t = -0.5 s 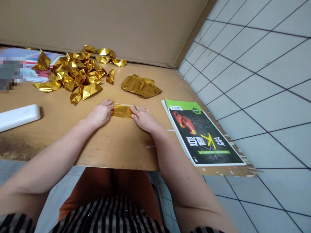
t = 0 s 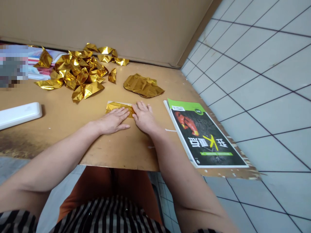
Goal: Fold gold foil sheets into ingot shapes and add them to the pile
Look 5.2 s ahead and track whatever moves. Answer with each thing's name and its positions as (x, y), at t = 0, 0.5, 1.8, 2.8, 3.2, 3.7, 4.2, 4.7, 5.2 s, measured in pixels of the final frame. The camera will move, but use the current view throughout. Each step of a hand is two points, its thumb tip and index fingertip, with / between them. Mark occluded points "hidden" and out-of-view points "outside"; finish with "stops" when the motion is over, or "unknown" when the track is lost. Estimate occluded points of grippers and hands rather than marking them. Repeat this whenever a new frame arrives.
left hand: (129, 126)/(130, 113) (129, 126)/(132, 111) (117, 112)/(122, 109) (120, 115)/(119, 106) (115, 111)/(119, 106) (114, 112)/(117, 100) (112, 111)/(113, 96) (110, 110)/(113, 99) (106, 111)/(111, 112)
right hand: (131, 112)/(129, 105) (117, 112)/(121, 104) (116, 114)/(117, 105) (121, 116)/(124, 106) (127, 113)/(132, 105) (133, 111)/(134, 101) (134, 112)/(133, 101) (135, 113)/(131, 109) (138, 115)/(131, 116)

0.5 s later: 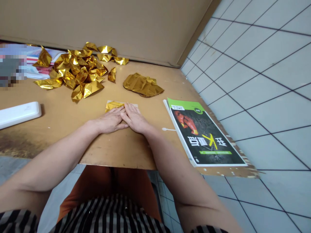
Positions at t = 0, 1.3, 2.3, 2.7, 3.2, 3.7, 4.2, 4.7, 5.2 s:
gold foil sheet with beige back: (120, 107) (122, 107) (123, 109) (125, 109) (124, 108) (123, 108) (123, 108) (123, 108) (126, 109)
left hand: (129, 125)/(132, 110) (117, 111)/(122, 109) (120, 114)/(119, 105) (115, 111)/(119, 105) (114, 111)/(117, 100) (112, 110)/(113, 95) (110, 109)/(113, 98) (106, 111)/(111, 111) (125, 121)/(124, 116)
right hand: (117, 112)/(121, 104) (116, 113)/(117, 104) (121, 115)/(124, 105) (127, 112)/(132, 104) (133, 110)/(134, 100) (134, 111)/(133, 100) (135, 112)/(131, 109) (138, 114)/(131, 116) (134, 119)/(131, 117)

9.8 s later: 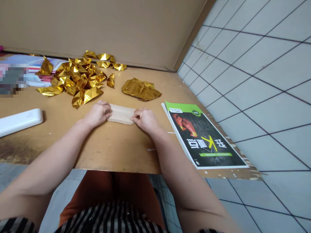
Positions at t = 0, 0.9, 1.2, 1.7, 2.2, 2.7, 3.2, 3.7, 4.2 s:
left hand: (111, 113)/(111, 114) (118, 120)/(122, 124) (112, 119)/(117, 121) (109, 116)/(107, 118) (107, 113)/(107, 112) (107, 113)/(112, 100) (106, 113)/(112, 114) (123, 122)/(124, 118) (123, 131)/(126, 116)
right hand: (132, 118)/(131, 121) (120, 126)/(115, 114) (124, 123)/(119, 118) (131, 118)/(129, 124) (133, 116)/(131, 112) (132, 116)/(130, 104) (134, 117)/(127, 116) (134, 121)/(128, 120) (128, 121)/(123, 117)

